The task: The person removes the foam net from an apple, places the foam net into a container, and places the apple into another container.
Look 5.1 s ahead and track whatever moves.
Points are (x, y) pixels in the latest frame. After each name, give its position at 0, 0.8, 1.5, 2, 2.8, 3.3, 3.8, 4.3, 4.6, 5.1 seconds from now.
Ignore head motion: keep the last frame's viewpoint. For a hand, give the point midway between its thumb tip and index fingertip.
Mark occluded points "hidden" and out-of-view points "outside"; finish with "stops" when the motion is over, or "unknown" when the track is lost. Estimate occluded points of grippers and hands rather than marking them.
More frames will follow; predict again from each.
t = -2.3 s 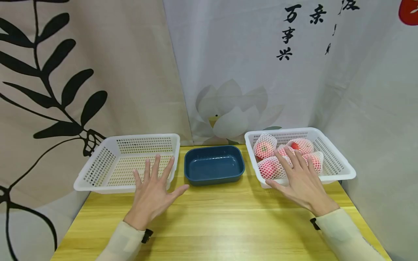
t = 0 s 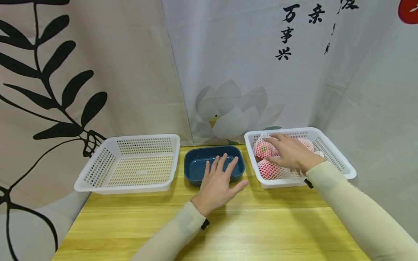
left hand: (238, 169) (252, 167) (257, 164) stops
right hand: (260, 148) (255, 149) (252, 150) (253, 151) stops

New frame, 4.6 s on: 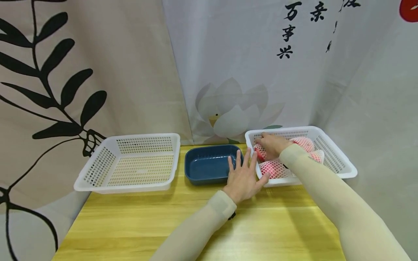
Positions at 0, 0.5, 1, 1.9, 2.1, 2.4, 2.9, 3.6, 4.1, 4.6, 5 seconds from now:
red apple: (263, 150) (264, 150) (264, 150) (265, 146) (265, 146) (265, 145) (266, 141) (267, 141) (268, 143) (270, 145) (270, 147)
white foam net: (263, 149) (263, 148) (264, 149) (265, 146) (265, 146) (266, 145) (267, 141) (268, 141) (270, 143) (272, 145) (272, 147)
right hand: (254, 151) (256, 151) (257, 151) (258, 149) (258, 148) (258, 145) (259, 142) (260, 141) (262, 143) stops

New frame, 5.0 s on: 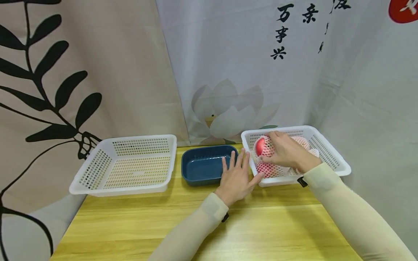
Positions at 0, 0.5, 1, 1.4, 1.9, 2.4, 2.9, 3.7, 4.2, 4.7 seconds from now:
red apple: (265, 146) (264, 148) (263, 146) (259, 149) (255, 153) (248, 157) (241, 165) (230, 180) (226, 189) (226, 196)
white foam net: (267, 146) (266, 148) (265, 146) (263, 149) (258, 153) (252, 157) (244, 165) (233, 180) (228, 190) (228, 196)
right hand: (259, 146) (258, 146) (258, 146) (255, 148) (250, 152) (243, 157) (234, 164) (223, 180) (219, 189) (219, 196)

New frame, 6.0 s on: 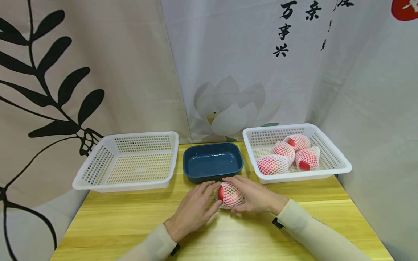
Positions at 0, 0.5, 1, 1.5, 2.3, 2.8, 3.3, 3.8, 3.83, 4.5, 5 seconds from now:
left hand: (217, 192) (217, 192) (217, 191) (217, 191) (220, 192) (224, 193) (226, 194) (226, 194) (226, 194) (226, 192) (224, 191)

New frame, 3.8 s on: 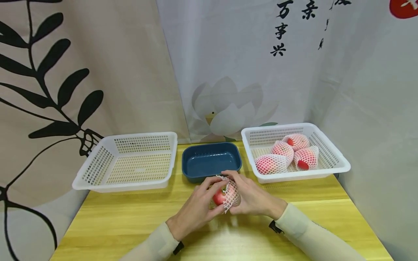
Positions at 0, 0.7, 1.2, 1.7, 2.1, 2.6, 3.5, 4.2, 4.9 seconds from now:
red apple: (224, 196) (223, 194) (220, 192) (218, 190) (216, 189) (215, 188) (210, 186) stops
white foam net: (231, 195) (232, 194) (230, 191) (229, 188) (228, 188) (230, 186) (232, 179) (224, 161) (217, 156)
left hand: (224, 194) (224, 192) (222, 190) (218, 187) (217, 186) (217, 186) (210, 185) stops
right hand: (222, 190) (223, 189) (221, 186) (222, 187) (225, 185) (225, 182) (231, 169) (223, 152) (214, 149)

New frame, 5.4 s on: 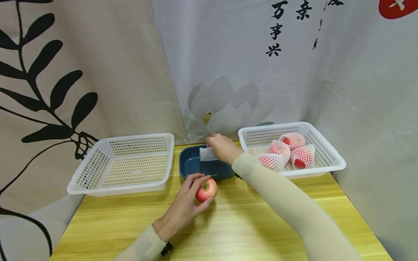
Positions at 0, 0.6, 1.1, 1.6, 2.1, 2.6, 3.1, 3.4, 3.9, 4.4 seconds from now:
red apple: (206, 190) (206, 190) (207, 191) (208, 191) (207, 190) (204, 189) (200, 186) (195, 182) (185, 173) (173, 165)
white foam net: (210, 154) (209, 162) (209, 164) (210, 165) stops
left hand: (208, 188) (208, 189) (208, 189) (209, 189) (208, 189) (205, 188) (201, 184) (196, 179) (186, 171) (173, 163)
right hand: (206, 148) (206, 162) (207, 168) (208, 170) (206, 167) (208, 166) (209, 167) (212, 167) (218, 164) (226, 161)

